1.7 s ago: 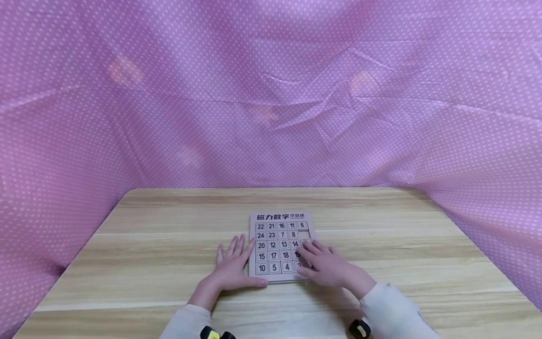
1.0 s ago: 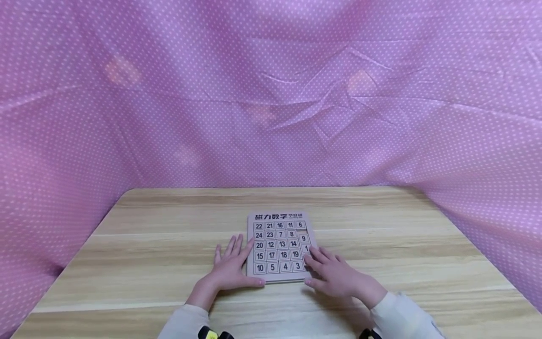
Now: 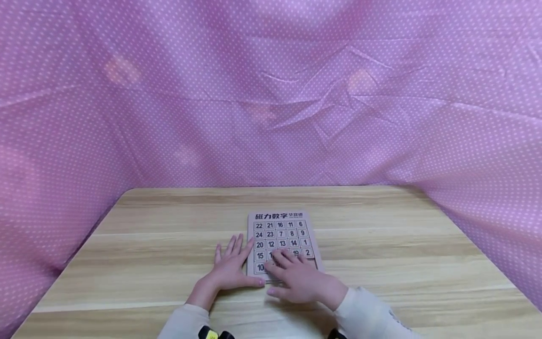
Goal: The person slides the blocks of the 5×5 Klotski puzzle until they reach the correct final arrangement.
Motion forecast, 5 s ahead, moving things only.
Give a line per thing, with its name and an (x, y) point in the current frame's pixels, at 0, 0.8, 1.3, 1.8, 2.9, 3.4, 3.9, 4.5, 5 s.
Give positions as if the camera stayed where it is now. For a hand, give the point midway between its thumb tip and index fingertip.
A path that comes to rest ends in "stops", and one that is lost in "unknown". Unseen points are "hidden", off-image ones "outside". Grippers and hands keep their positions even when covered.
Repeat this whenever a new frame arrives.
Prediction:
number 7 tile: (281, 234) (281, 234) (281, 234) (281, 234) (281, 234) (275, 234) (270, 235) stops
number 8 tile: (292, 234) (292, 234) (292, 234) (292, 234) (292, 234) (285, 234) stops
number 10 tile: (261, 267) hidden hidden hidden (275, 266) stops
number 15 tile: (260, 255) (260, 255) (260, 255) (259, 258) (261, 267) stops
number 23 tile: (270, 234) (270, 234) (270, 234) (270, 234) (270, 234) (264, 234) (259, 235) stops

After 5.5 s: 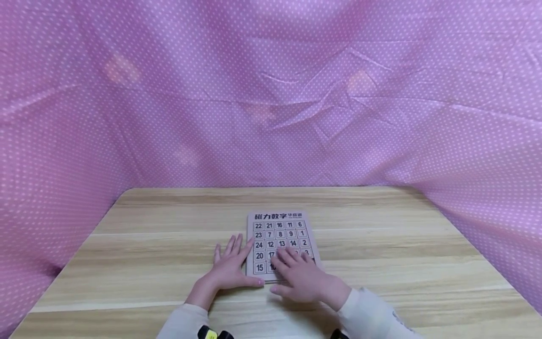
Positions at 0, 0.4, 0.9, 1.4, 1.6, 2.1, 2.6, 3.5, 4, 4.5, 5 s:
number 11 tile: (290, 224) (290, 224) (290, 224) (290, 224) (290, 224) (290, 224) (290, 224) (284, 225) (279, 226) stops
number 15 tile: (260, 267) (260, 268) (272, 267) stops
number 16 tile: (279, 225) (279, 225) (279, 225) (279, 225) (279, 225) (279, 225) (279, 225) (272, 226) stops
number 21 tile: (269, 225) (269, 225) (269, 225) (269, 225) (269, 225) (269, 225) (269, 225) (262, 226) stops
number 24 tile: (259, 245) (259, 245) (259, 245) (259, 245) (259, 245) hidden hidden (258, 257) stops
right hand: (267, 272) (254, 282) (266, 280) (253, 253) (249, 243) unknown

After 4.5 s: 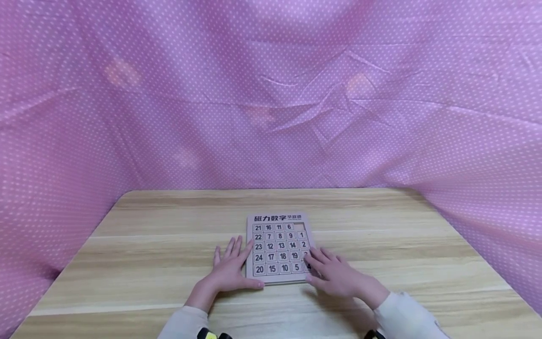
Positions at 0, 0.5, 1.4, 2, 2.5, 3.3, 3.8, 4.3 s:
number 1 tile: (302, 234) (300, 233) (294, 225) stops
number 4 tile: (309, 266) hidden hidden (307, 255) stops
number 20 tile: (259, 269) (259, 269) (259, 269) hidden hidden (271, 268) stops

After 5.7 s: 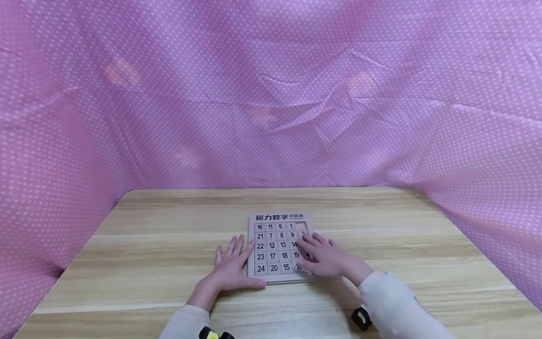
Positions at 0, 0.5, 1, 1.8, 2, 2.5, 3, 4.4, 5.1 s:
number 3 tile: (307, 244) (307, 244) (305, 237) (302, 233) stops
number 4 tile: (310, 255) (310, 255) (308, 246) (305, 242) stops
number 24 tile: (261, 268) (261, 268) (261, 268) (259, 265) (259, 265) (272, 266) stops
right hand: (293, 250) (304, 276) (302, 267) unknown

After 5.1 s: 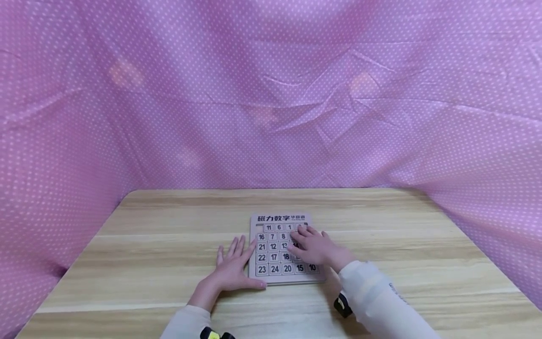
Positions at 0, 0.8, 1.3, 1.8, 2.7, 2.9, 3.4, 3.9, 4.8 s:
number 23 tile: (262, 269) (262, 269) (262, 269) (262, 269) (262, 269) (262, 271) (272, 270) stops
right hand: (285, 239) (286, 248) (305, 274) (303, 268) (263, 279) (254, 283) (266, 282) (263, 268) (253, 245)

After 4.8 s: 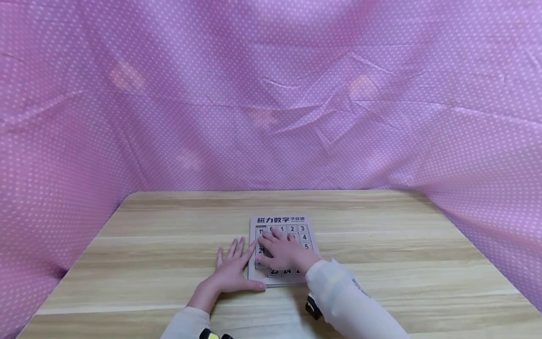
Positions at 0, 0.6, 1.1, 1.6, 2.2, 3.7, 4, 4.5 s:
number 1 tile: (282, 229) (282, 229) (282, 229) (280, 229) (272, 230) stops
number 6 tile: (272, 229) (272, 229) (272, 229) (270, 229) (261, 230) stops

